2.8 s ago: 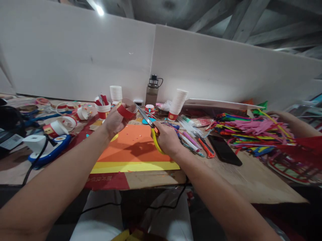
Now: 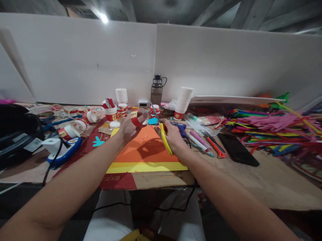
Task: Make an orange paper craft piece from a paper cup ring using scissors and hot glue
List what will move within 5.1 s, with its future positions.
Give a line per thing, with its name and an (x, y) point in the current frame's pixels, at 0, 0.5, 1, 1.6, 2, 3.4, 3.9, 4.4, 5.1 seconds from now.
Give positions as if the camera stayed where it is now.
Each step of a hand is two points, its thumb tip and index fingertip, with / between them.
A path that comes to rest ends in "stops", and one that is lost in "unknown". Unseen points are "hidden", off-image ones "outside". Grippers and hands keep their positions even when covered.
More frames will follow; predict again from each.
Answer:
red and yellow handled scissors: (160, 126) (166, 121) (165, 121) (164, 121) (159, 125) (156, 127) stops
red paper cup ring: (139, 118) (147, 141) (147, 142) (146, 141) (153, 135) (138, 114) (136, 112) (136, 113) (136, 115)
left hand: (149, 116)/(144, 116) (149, 138)/(144, 137) (150, 148)/(153, 138) (150, 138)/(146, 140) (150, 130)/(148, 131) (138, 110)/(135, 108) (140, 106)/(135, 107) (142, 108)/(139, 110) (143, 110)/(139, 111)

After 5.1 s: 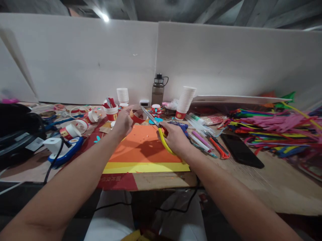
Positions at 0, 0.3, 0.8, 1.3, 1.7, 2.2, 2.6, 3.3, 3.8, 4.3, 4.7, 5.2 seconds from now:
left hand: (144, 110)/(140, 111) (146, 111)/(140, 113) (142, 109)/(139, 110) (145, 112)/(143, 115) (142, 108)/(140, 111) (146, 111)/(143, 114) (141, 108)/(140, 109) (146, 112)/(144, 116) (145, 113)/(143, 116) (146, 114)/(143, 118) (143, 111)/(142, 114) (145, 114)/(144, 118)

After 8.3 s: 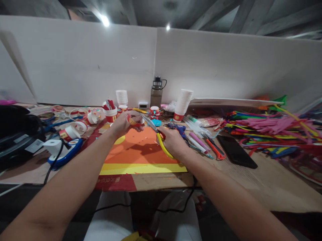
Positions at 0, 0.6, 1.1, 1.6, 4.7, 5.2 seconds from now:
red and yellow handled scissors: (156, 131) (160, 130) (162, 125) (146, 127) (127, 123) (125, 119)
red paper cup ring: (135, 120) (132, 116) (141, 123) (138, 120) (117, 118) (114, 111)
left hand: (144, 117)/(142, 122) (140, 116)/(137, 119) (149, 121)/(148, 124) (146, 118)/(145, 118) (120, 113)/(121, 115) (122, 109)/(120, 107)
right hand: (158, 137)/(155, 133) (161, 136)/(162, 131) (163, 132)/(164, 123) (156, 122)/(152, 121) outside/(99, 220) (138, 137)/(136, 140)

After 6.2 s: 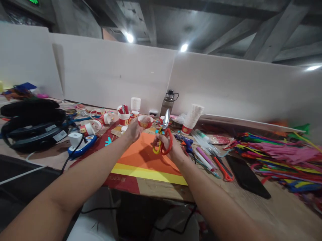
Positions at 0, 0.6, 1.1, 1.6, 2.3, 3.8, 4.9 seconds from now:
red and yellow handled scissors: (164, 134) (169, 131) (169, 132) (163, 131) (164, 131) (174, 133) (174, 133)
red paper cup ring: (145, 121) (155, 134) (157, 133) (145, 123) (147, 121) (170, 128) (169, 130)
left hand: (151, 119)/(151, 118) (161, 140)/(158, 136) (158, 131)/(155, 130) (150, 121)/(148, 119) (153, 118)/(150, 119) (158, 130)/(156, 129) (150, 144)/(147, 145)
right hand: (155, 133)/(158, 133) (158, 132)/(164, 127) (158, 133)/(164, 128) (155, 132)/(156, 128) (156, 130)/(158, 129) (165, 129)/(169, 129) (164, 129)/(166, 131)

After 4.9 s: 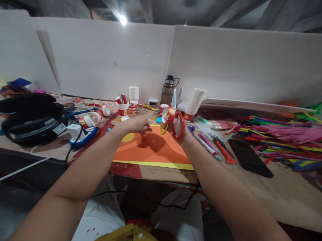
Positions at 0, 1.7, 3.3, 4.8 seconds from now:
red paper cup ring: (170, 116) (171, 121) (163, 119) (162, 119)
left hand: (151, 132)/(148, 133) (145, 136)/(147, 127) (151, 111)/(151, 112) (157, 116)/(162, 111)
right hand: (164, 114)/(167, 117) (167, 115)/(170, 111) (165, 117)/(167, 111) (164, 121)/(168, 114)

